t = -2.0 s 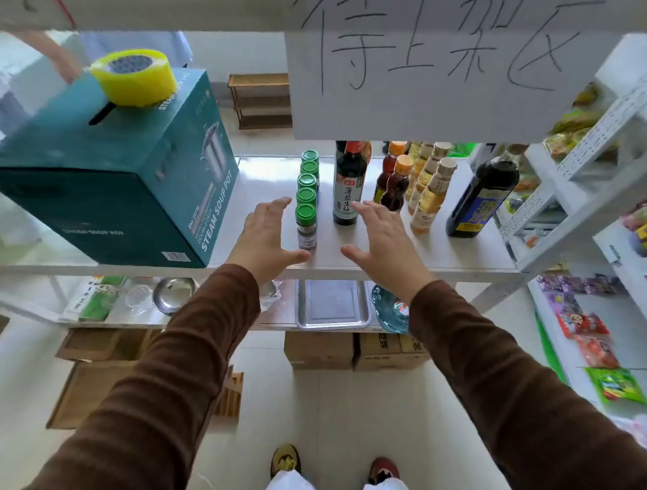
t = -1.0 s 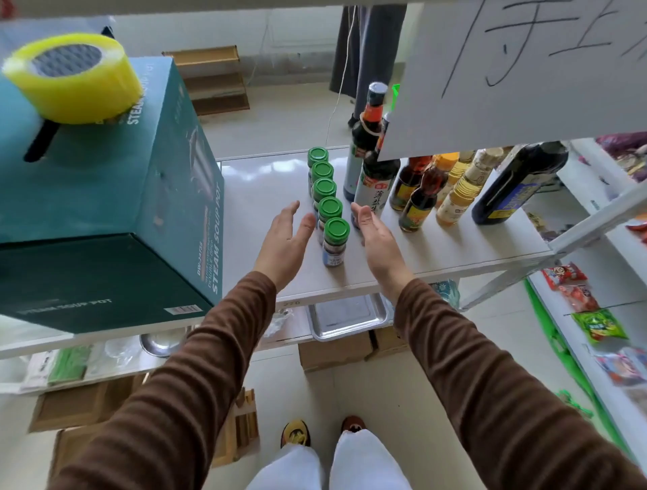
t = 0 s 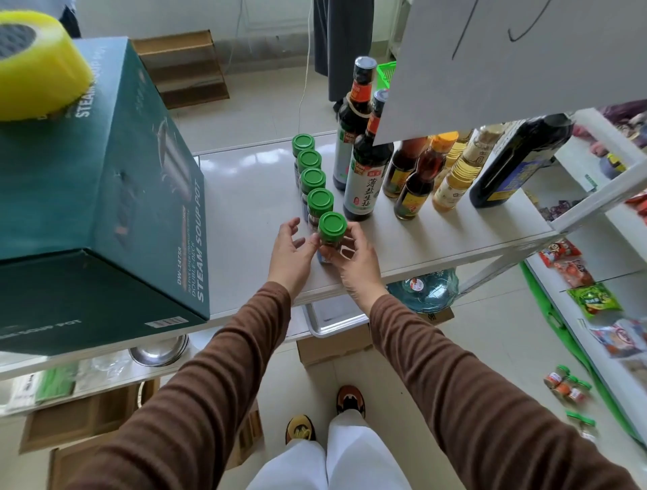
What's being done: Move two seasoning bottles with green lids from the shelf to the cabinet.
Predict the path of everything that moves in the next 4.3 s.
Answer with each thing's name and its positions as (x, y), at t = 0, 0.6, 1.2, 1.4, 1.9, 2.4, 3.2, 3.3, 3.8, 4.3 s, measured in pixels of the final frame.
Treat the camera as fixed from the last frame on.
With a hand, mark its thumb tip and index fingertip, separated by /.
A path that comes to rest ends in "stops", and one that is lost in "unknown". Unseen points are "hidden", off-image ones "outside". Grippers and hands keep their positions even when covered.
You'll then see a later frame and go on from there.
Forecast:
green-lidded seasoning bottle: (331, 237) (375, 245) (496, 251) (629, 269) outside outside outside outside outside outside
green-lidded seasoning bottle: (319, 208) (319, 213) (441, 236) (576, 251) outside outside outside outside outside outside
left hand: (317, 234)/(300, 220) (335, 225)/(315, 211) (444, 248)/(438, 224) (573, 265)/(562, 239) outside outside outside outside outside outside
right hand: (318, 248)/(331, 229) (362, 253)/(377, 243) (482, 254)/(493, 245) (615, 272)/(627, 260) outside outside outside outside outside outside

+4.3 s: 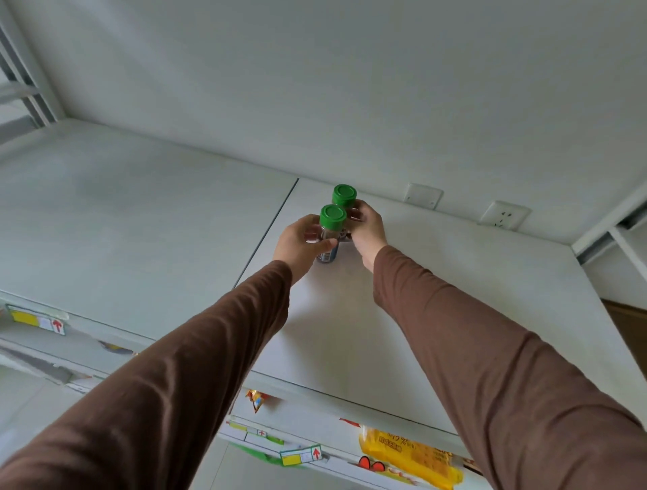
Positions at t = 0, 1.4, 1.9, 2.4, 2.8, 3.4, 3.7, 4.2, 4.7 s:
green-lidded seasoning bottle: (345, 208) (343, 193) stops
green-lidded seasoning bottle: (330, 233) (337, 221) stops
left hand: (334, 242)/(328, 226) (344, 231)/(333, 219) (339, 239)/(326, 214) (306, 293)/(292, 252) outside/(208, 416) unknown
right hand: (336, 217)/(339, 206) (345, 208)/(336, 204) (354, 216)/(352, 204) (350, 283)/(353, 250) (289, 484)/(291, 398) unknown

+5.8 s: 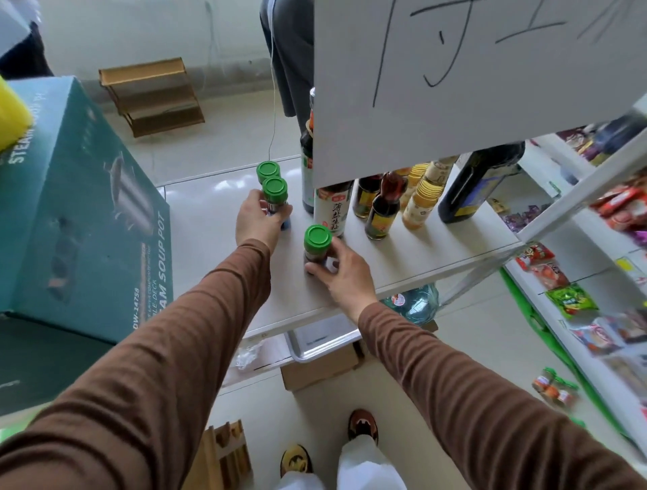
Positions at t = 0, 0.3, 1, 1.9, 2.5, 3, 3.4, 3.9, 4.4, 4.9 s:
green-lidded seasoning bottle: (316, 251) (330, 252) (620, 259) outside outside outside outside outside outside outside
green-lidded seasoning bottle: (277, 203) (280, 217) (577, 249) outside outside outside outside outside outside outside
left hand: (291, 207)/(277, 201) (291, 221)/(279, 213) (584, 257)/(574, 244) outside outside outside outside outside outside outside
right hand: (306, 263)/(319, 237) (316, 268)/(330, 248) (607, 270)/(616, 259) outside outside outside outside outside outside outside

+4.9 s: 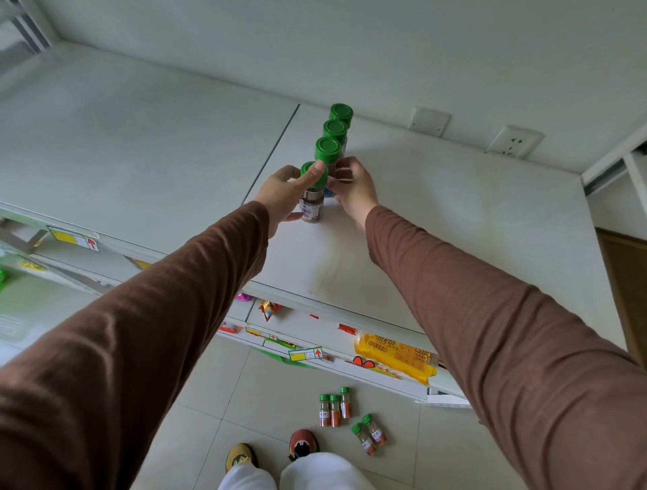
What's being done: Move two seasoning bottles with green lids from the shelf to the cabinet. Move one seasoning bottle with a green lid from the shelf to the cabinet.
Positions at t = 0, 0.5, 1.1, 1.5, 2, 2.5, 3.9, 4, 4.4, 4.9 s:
green-lidded seasoning bottle: (312, 192) (319, 186) (317, 182) stops
left hand: (321, 163)/(311, 179) (322, 154)/(315, 175) (325, 200)/(316, 184) (319, 212)/(297, 179) (244, 313)/(223, 258) outside unknown
right hand: (322, 177)/(331, 169) (327, 180)/(333, 173) (330, 183)/(334, 177) (335, 191)/(343, 182) (300, 295)/(304, 253) outside unknown

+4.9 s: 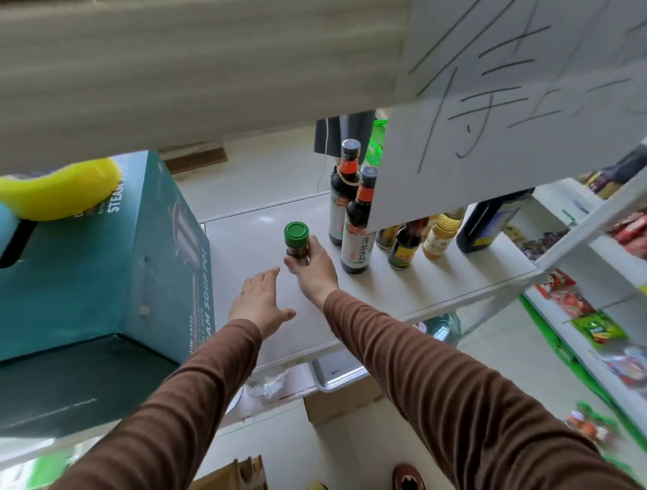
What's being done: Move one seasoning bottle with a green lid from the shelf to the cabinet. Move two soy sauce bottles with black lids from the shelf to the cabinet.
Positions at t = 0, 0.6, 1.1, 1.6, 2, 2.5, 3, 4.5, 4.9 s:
green-lidded seasoning bottle: (297, 245) (592, 304) outside outside outside outside outside outside outside
left hand: (294, 308)/(274, 264) (534, 341)/(531, 282) outside outside outside outside outside outside (632, 346)/(593, 296)
right hand: (284, 262)/(293, 250) (571, 313)/(577, 300) outside outside outside outside outside outside outside

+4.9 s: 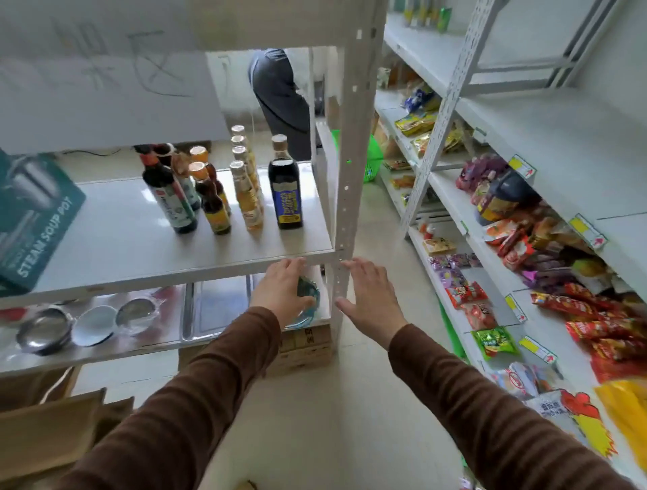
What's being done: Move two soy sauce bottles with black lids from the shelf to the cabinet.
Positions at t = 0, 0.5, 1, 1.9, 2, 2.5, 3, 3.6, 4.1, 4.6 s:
black-lidded soy sauce bottle: (169, 194) (169, 194) (169, 194) (181, 214) (186, 215) (187, 222) (262, 256) (584, 324) outside outside
black-lidded soy sauce bottle with neck tag: (182, 177) (182, 177) (181, 180) (179, 186) (176, 183) (153, 197) (222, 229) (496, 275) outside outside
left hand: (315, 298)/(303, 257) (158, 276)/(146, 237) (140, 226)/(128, 196) (184, 197)/(177, 181) (187, 192)/(177, 178) (161, 218)/(157, 198) (219, 265)/(225, 234) (496, 318)/(494, 283) outside outside
right hand: (337, 296)/(345, 260) (169, 267)/(188, 231) (148, 214)/(186, 191) (160, 232)/(183, 224) (162, 234)/(188, 229) (162, 238)/(188, 236) (229, 266)/(261, 267) (523, 327)/(567, 332) outside outside

